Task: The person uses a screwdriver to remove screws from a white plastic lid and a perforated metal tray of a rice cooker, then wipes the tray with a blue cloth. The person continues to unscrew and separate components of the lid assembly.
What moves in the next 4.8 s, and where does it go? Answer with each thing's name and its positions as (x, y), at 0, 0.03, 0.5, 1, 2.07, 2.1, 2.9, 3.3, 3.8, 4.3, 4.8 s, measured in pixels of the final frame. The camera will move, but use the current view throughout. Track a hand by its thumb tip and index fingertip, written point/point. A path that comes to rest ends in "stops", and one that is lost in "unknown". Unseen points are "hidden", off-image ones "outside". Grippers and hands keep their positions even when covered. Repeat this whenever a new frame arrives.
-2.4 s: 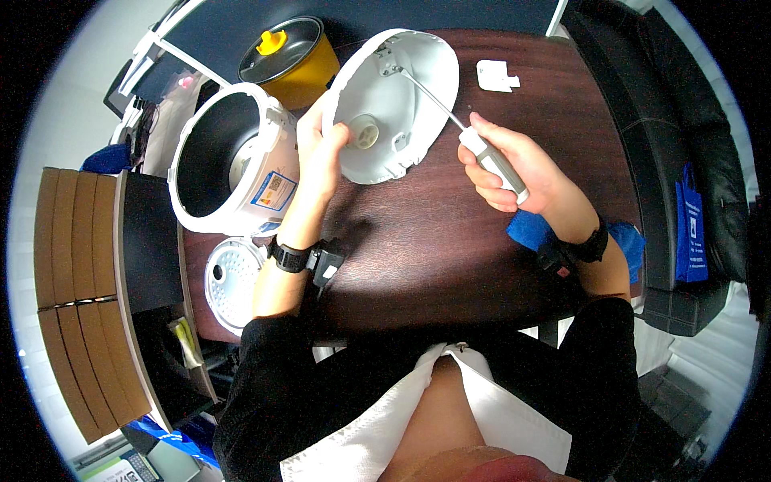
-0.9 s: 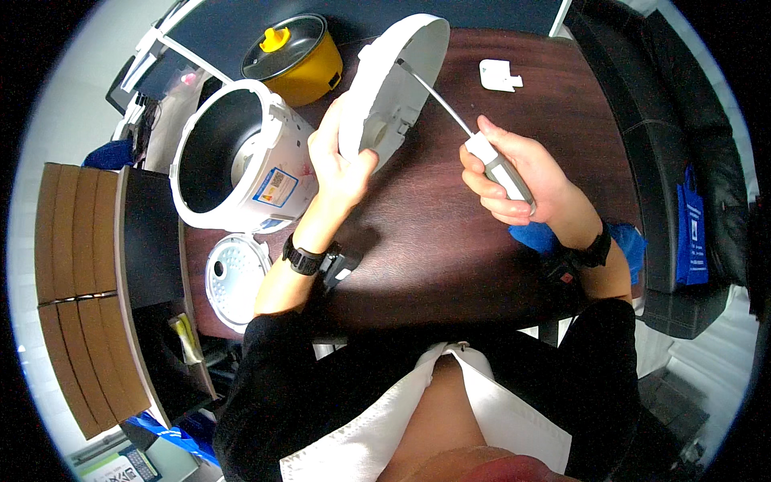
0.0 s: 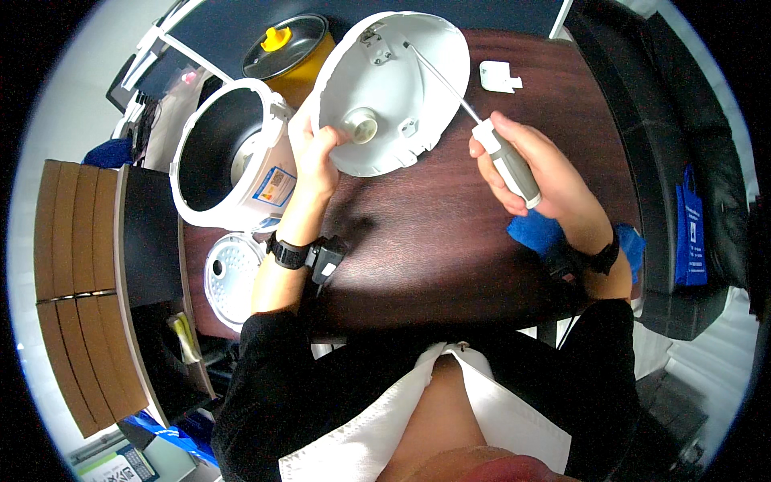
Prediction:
white plastic rice cooker lid: (392, 93) (392, 93) (396, 96) (392, 94) (385, 97) (385, 96) (390, 103) (384, 102) (392, 101) (388, 105) (389, 119)
screwdriver with gray and white handle: (484, 131) (483, 132) (469, 140) (470, 142) (494, 121) (487, 126) (483, 130) (510, 101) (473, 133) (492, 117) (497, 140)
right hand: (496, 112)/(476, 152) (494, 115)/(473, 154) (477, 129)/(455, 162) (480, 132)/(458, 164) (488, 128)/(486, 147) (485, 129)/(481, 151) (474, 139)/(481, 138) (495, 112)/(502, 126) (480, 120)/(475, 164) (485, 131)/(503, 119) (495, 145)/(516, 180)

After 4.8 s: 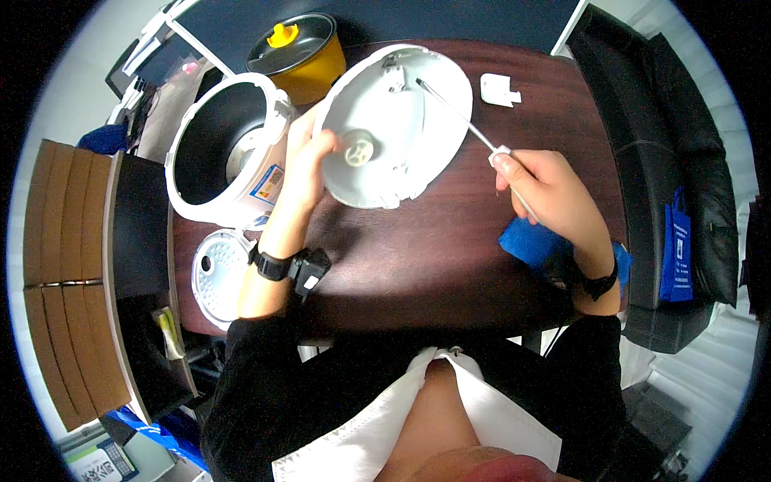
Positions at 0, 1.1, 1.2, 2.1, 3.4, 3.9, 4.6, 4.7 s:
white plastic rice cooker lid: (393, 125) (385, 143) stops
screwdriver with gray and white handle: (498, 154) (471, 176) (471, 176) (473, 172) (446, 136) (418, 123) (478, 103) (506, 107)
left hand: (334, 135)/(351, 104) (328, 170)/(342, 131) (329, 171)/(343, 131) (326, 164)/(338, 126) (337, 175)/(351, 132) (340, 177)/(353, 131) (335, 172)/(347, 130) (334, 171)/(345, 130)
right hand: (495, 159)/(512, 193) (467, 179)/(486, 208) (466, 182)/(486, 205) (473, 174)/(483, 202) (418, 142)/(433, 130) (400, 126)/(408, 112) (444, 106)/(450, 101) (471, 111)/(473, 113)

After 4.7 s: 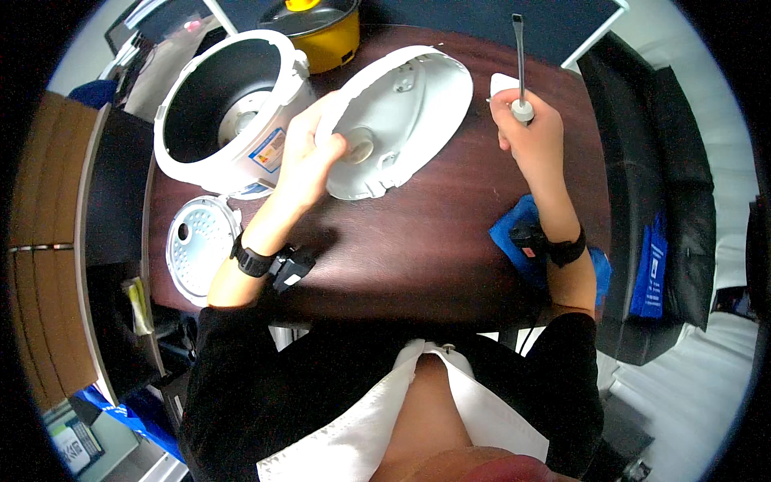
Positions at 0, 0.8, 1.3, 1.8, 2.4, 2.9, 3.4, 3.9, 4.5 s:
screwdriver with gray and white handle: (522, 107) (517, 151) (483, 202) (462, 185) (463, 188) stops
left hand: (342, 142)/(359, 101) (337, 145)/(351, 103) (342, 147)/(355, 103) (343, 149)/(360, 103) (346, 152)/(361, 104) (349, 155)/(363, 106) (353, 155)/(367, 107) (350, 156)/(365, 106) (353, 162)/(365, 96)
right hand: (487, 105)/(488, 108) (507, 158)/(500, 150) (490, 216)/(474, 196) (474, 187)/(442, 179) (478, 187)/(438, 184) (480, 192)/(441, 189) (479, 195)/(440, 191) (479, 194)/(439, 192) (486, 190)/(443, 189)

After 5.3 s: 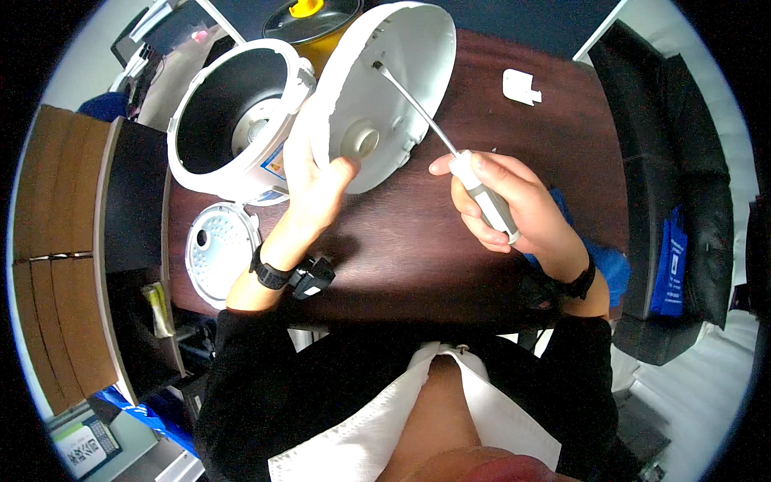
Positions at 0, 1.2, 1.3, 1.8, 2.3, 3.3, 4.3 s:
white plastic rice cooker lid: (382, 96) (384, 115) (386, 112) (380, 104) (392, 115) stops
screwdriver with gray and white handle: (463, 163) (487, 147) (477, 155) (457, 180) (488, 140) (480, 149) (474, 167)
left hand: (347, 166)/(333, 97) (318, 162)/(328, 101) (316, 157)/(328, 99) (342, 169)/(338, 103) (329, 154)/(339, 98) (323, 160)/(324, 103) (331, 168)/(331, 109)
right hand: (475, 154)/(435, 173) (479, 162)/(490, 146) (474, 164)/(475, 157) (464, 168)/(438, 203) (479, 153)/(491, 145) (472, 161)/(476, 159) (473, 164)/(477, 197)

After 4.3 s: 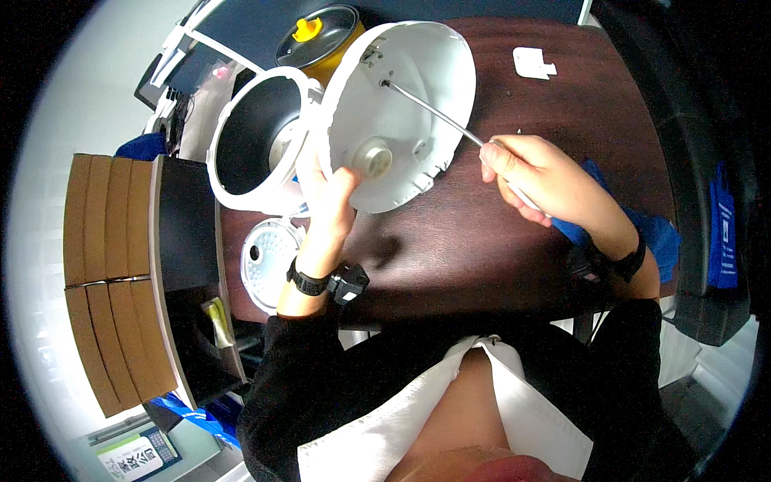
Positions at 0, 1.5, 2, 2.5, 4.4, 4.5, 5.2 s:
screwdriver with gray and white handle: (487, 149) (480, 157) (479, 162) (486, 165) (507, 144) (503, 147) (511, 134)
left hand: (353, 173)/(345, 120) (359, 164)/(347, 108) (363, 166)/(352, 113) (376, 175)/(363, 109) (355, 163)/(350, 107) (355, 162)/(350, 107) (373, 174)/(372, 111)
right hand: (484, 146)/(497, 180) (482, 141)/(484, 189) (479, 142)/(482, 194) (482, 152)/(494, 194) (506, 132)/(513, 176) (505, 130)/(509, 182) (500, 155)/(526, 141)

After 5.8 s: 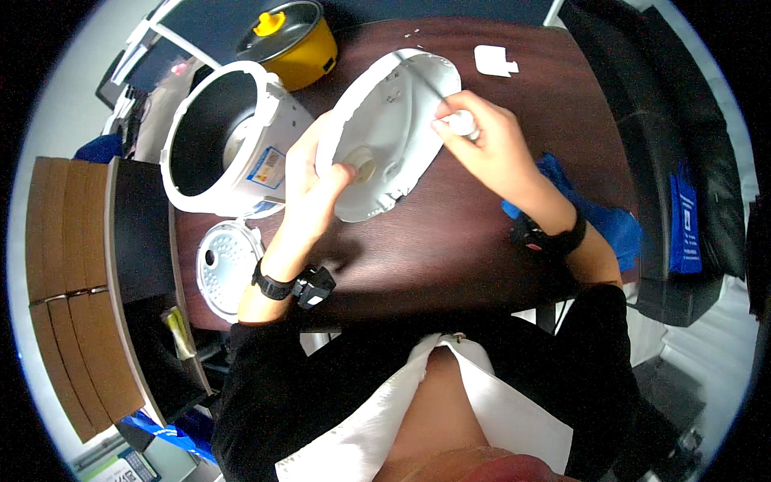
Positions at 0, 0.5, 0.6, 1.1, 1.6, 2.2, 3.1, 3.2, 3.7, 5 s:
white plastic rice cooker lid: (387, 133) (398, 131) (397, 129) (401, 138) (405, 143) (353, 120) (356, 120) (358, 121) (359, 122) (349, 111)
screwdriver with gray and white handle: (457, 122) (442, 123) (442, 121) (442, 132) (443, 140) (491, 104) (506, 117) (504, 119) (502, 118) (500, 71)
left hand: (350, 171)/(358, 115) (374, 186)/(379, 122) (374, 183)/(379, 122) (379, 189)/(384, 128) (384, 193)/(388, 134) (321, 156)/(313, 111) (329, 156)/(323, 111) (331, 156)/(324, 110) (331, 157)/(324, 109) (265, 152)/(276, 108)
right hand: (432, 128)/(441, 112) (412, 129)/(425, 115) (412, 126)/(425, 111) (418, 137)/(431, 118) (421, 145)/(435, 128) (479, 113)/(486, 120) (494, 132)/(512, 136) (495, 133)/(515, 136) (488, 132)/(512, 135) (474, 83)/(474, 69)

